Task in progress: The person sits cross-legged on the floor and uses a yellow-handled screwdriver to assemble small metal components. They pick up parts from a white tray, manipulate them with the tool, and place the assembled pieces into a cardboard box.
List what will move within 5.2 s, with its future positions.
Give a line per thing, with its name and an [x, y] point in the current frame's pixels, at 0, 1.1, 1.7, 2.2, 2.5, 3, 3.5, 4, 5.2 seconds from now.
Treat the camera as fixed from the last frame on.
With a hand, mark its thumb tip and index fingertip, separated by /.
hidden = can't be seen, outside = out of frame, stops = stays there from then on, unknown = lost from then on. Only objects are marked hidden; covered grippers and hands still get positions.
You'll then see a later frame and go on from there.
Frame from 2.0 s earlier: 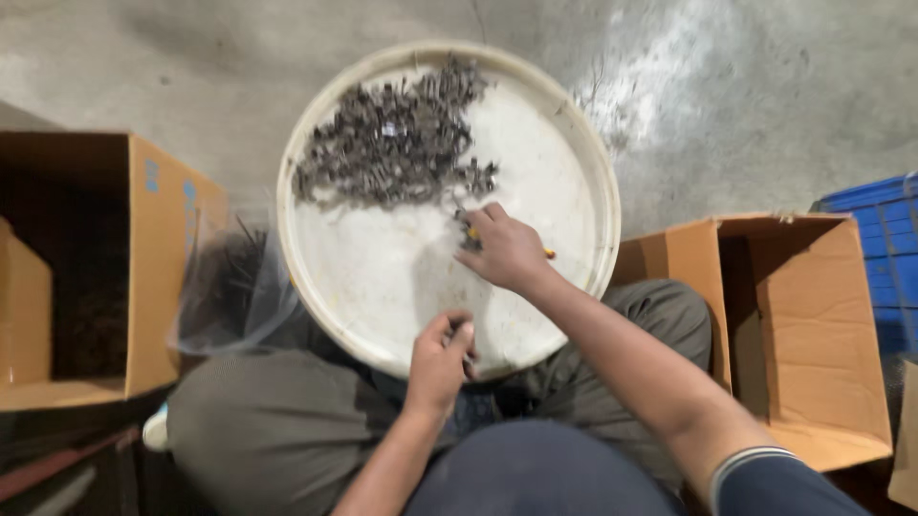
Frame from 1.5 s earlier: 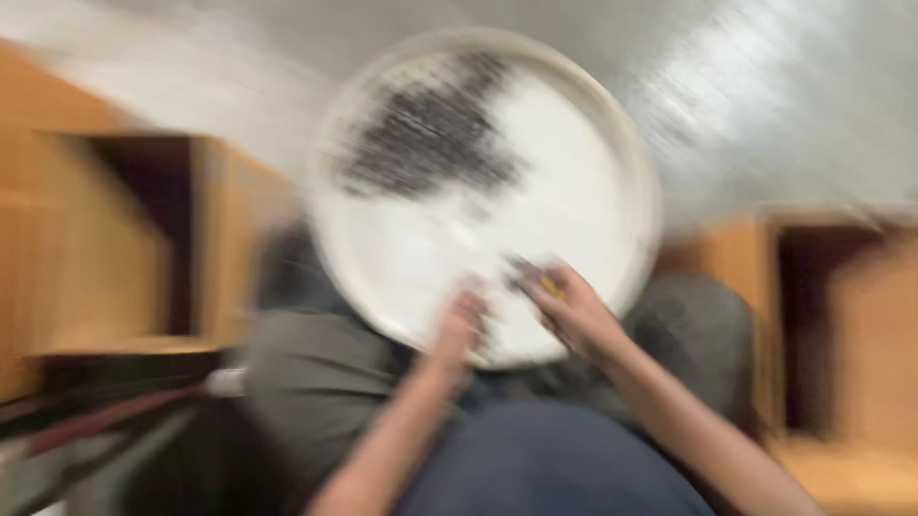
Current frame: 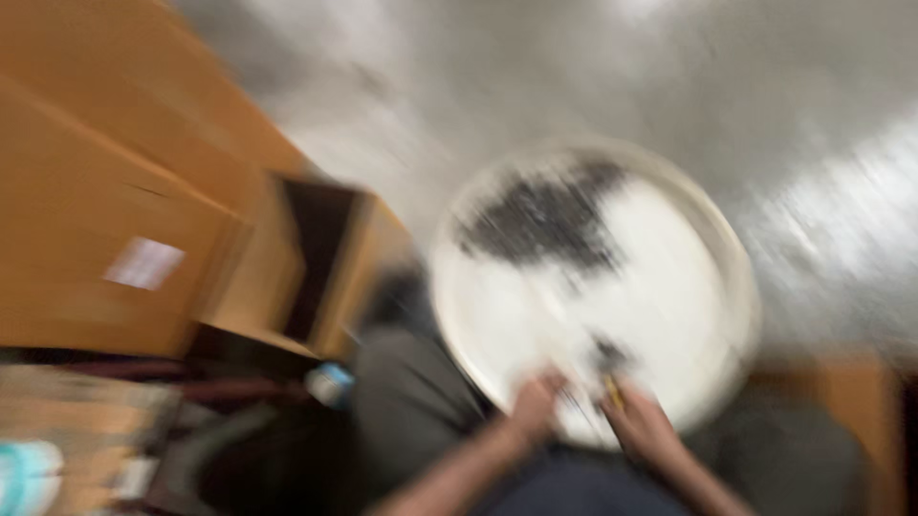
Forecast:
yellow-handled screwdriver: [614, 393] [609, 397] [633, 399] [640, 406] [650, 411] [612, 407] [621, 414] stops
handful of dark metal clips: [561, 394] [575, 384] [590, 396] [584, 396] [585, 396] [566, 392] [584, 396] [583, 393] [581, 401]
left hand: [568, 395]/[572, 379] [584, 362]/[579, 382] [597, 391]/[596, 388] [602, 389]/[602, 390] [601, 395]/[602, 394] [566, 403]/[570, 403] [588, 399]/[593, 391] [586, 394]/[588, 389] [584, 393]/[584, 403]
right hand: [597, 395]/[605, 391] [588, 403]/[614, 407] [614, 394]/[619, 406] [612, 406]/[622, 403] [613, 409]/[628, 404] [593, 428]/[619, 427] [590, 414]/[623, 423] [594, 408]/[628, 415] [595, 408]/[630, 419]

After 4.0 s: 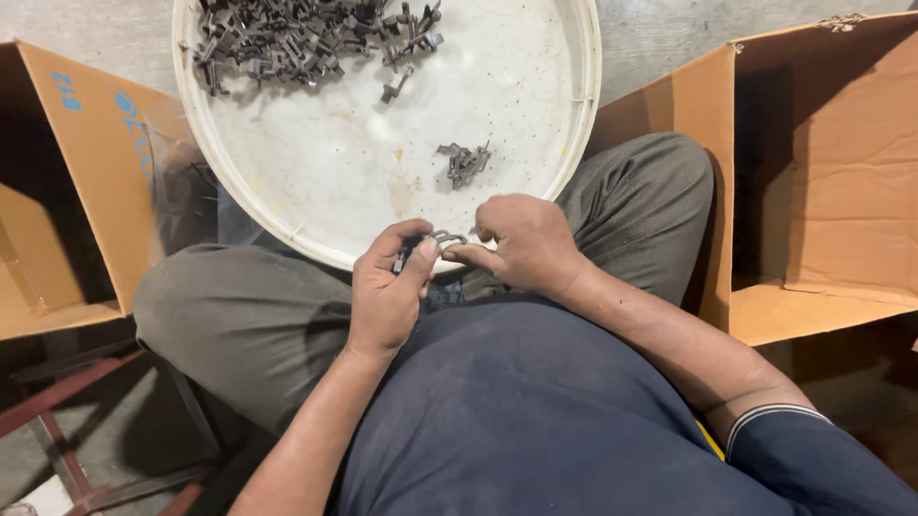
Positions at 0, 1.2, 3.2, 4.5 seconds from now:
yellow-handled screwdriver: [480, 232] [485, 238] [488, 214] [486, 257]
handful of dark metal clips: [430, 244] [433, 253] [455, 271] [451, 270]
left hand: [431, 245]/[436, 235] [431, 244]/[438, 253] [454, 270]/[460, 265] [443, 242]/[451, 252]
right hand: [450, 253]/[490, 238] [451, 252]/[493, 242] [475, 236]/[482, 242] [464, 305]/[485, 261]

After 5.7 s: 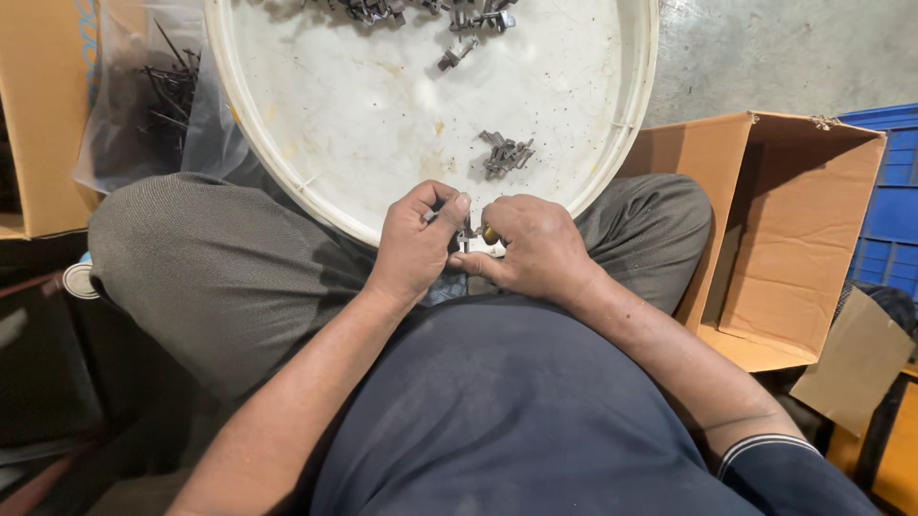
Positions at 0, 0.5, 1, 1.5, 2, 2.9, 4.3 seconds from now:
yellow-handled screwdriver: [489, 234] [477, 225] [490, 223] [491, 225] [483, 217] [492, 230] [513, 213]
handful of dark metal clips: [458, 229] [452, 226] [451, 223] [450, 225] [450, 219] [467, 238] [477, 214]
left hand: [466, 197]/[467, 212] [455, 190]/[458, 205] [451, 187]/[454, 200] [451, 187]/[453, 200] [448, 189]/[454, 198] [455, 203]/[463, 214] [465, 205]/[474, 222]
right hand: [456, 264]/[501, 239] [482, 227]/[475, 220] [486, 231]/[468, 208] [482, 232]/[466, 215] [487, 216]/[475, 204] [461, 280]/[499, 237] [478, 231]/[525, 220]

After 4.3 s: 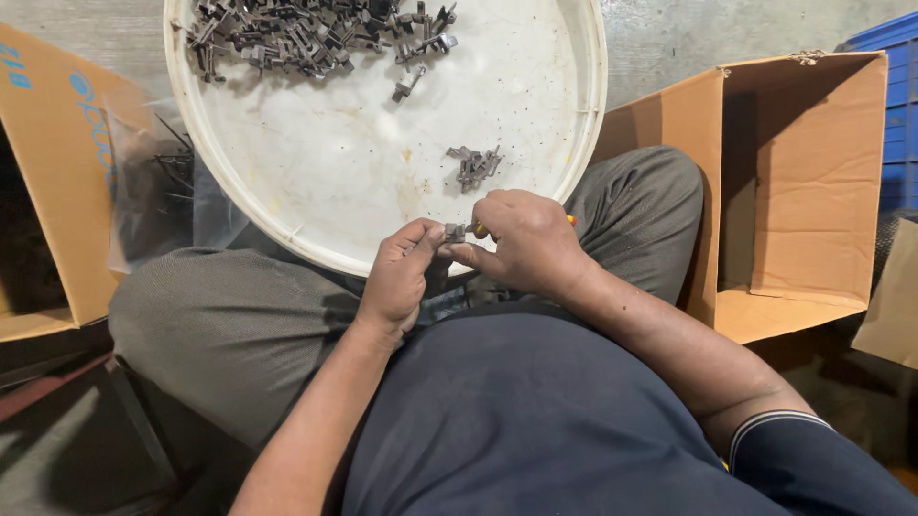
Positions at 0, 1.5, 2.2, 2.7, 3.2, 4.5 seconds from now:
yellow-handled screwdriver: [480, 229] [488, 230] [483, 236] [496, 219] [488, 246] [536, 158]
handful of dark metal clips: [450, 235] [452, 233] [441, 231] [445, 229] [407, 251] [432, 252]
left hand: [438, 228]/[450, 243] [438, 228]/[451, 242] [430, 225]/[439, 243] [431, 225]/[443, 237] [401, 218]/[391, 207] [427, 208]/[431, 200]
right hand: [449, 253]/[493, 233] [443, 249]/[490, 238] [452, 243]/[463, 227] [457, 243]/[464, 209] [462, 250]/[453, 228] [520, 168]/[531, 151]

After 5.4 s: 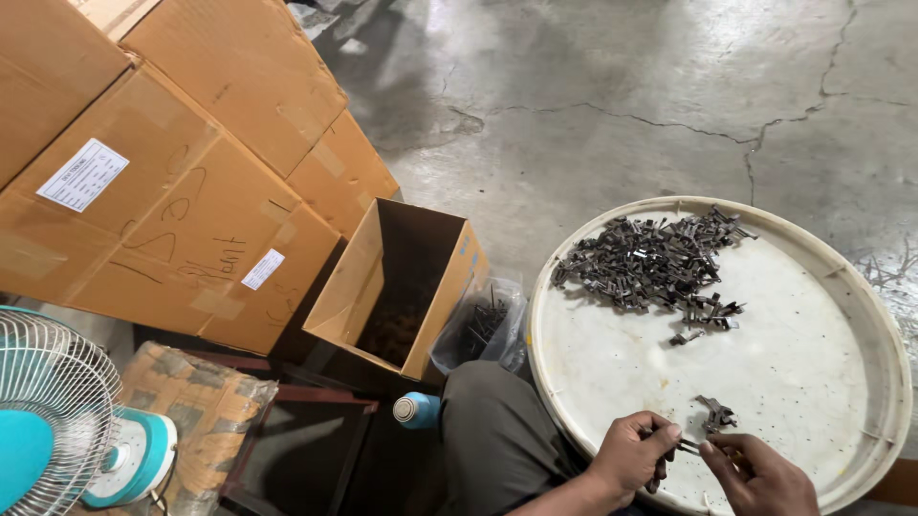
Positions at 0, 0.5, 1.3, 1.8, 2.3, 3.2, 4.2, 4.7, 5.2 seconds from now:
yellow-handled screwdriver: [729, 456] [728, 466] [694, 453] [687, 457] [686, 456] [701, 463] stops
handful of dark metal clips: [668, 446] [667, 447] [657, 443] [653, 444] [652, 443] [648, 452] [664, 443] stops
left hand: [679, 433]/[678, 440] [673, 429]/[674, 437] [659, 414]/[653, 433] [660, 420]/[649, 437] [661, 418]/[650, 438] [659, 432]/[653, 446] [661, 440]/[666, 435] stops
right hand: [707, 457]/[723, 452] [698, 458]/[712, 461] [662, 456]/[695, 457] [664, 462]/[696, 468] [664, 458]/[697, 467] [674, 460]/[682, 468] [669, 468]/[706, 472] [665, 459]/[702, 470] [664, 461]/[702, 476]

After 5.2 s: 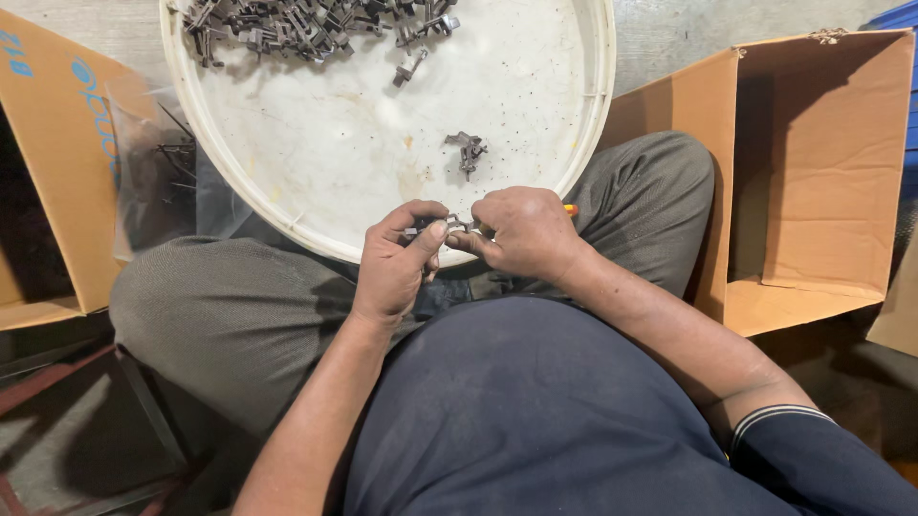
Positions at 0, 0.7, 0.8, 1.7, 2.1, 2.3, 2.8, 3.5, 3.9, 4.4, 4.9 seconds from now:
yellow-handled screwdriver: [483, 224] [486, 207] [486, 208] [487, 211] [487, 215] [488, 216] [506, 233] [524, 191] [511, 198] [482, 213] [467, 228]
handful of dark metal clips: [445, 228] [438, 227] [439, 228] [438, 230] [435, 233] [436, 237] [447, 236] [469, 228] [480, 228] [436, 233] [437, 237]
left hand: [444, 225]/[447, 215] [440, 215]/[444, 222] [440, 215]/[446, 223] [438, 216]/[442, 223] [436, 214]/[439, 224] [439, 214]/[442, 226] [449, 213]/[453, 217] [470, 213]/[475, 218] [483, 212]/[485, 212] [432, 212]/[439, 234] [437, 207]/[440, 228]
right hand: [451, 240]/[490, 230] [456, 224]/[495, 212] [458, 224]/[495, 214] [456, 227]/[495, 218] [457, 229]/[494, 224] [457, 231]/[496, 220] [474, 229]/[490, 222] [502, 200]/[499, 193] [487, 205]/[483, 197] [468, 264]/[480, 217] [446, 272]/[474, 233]

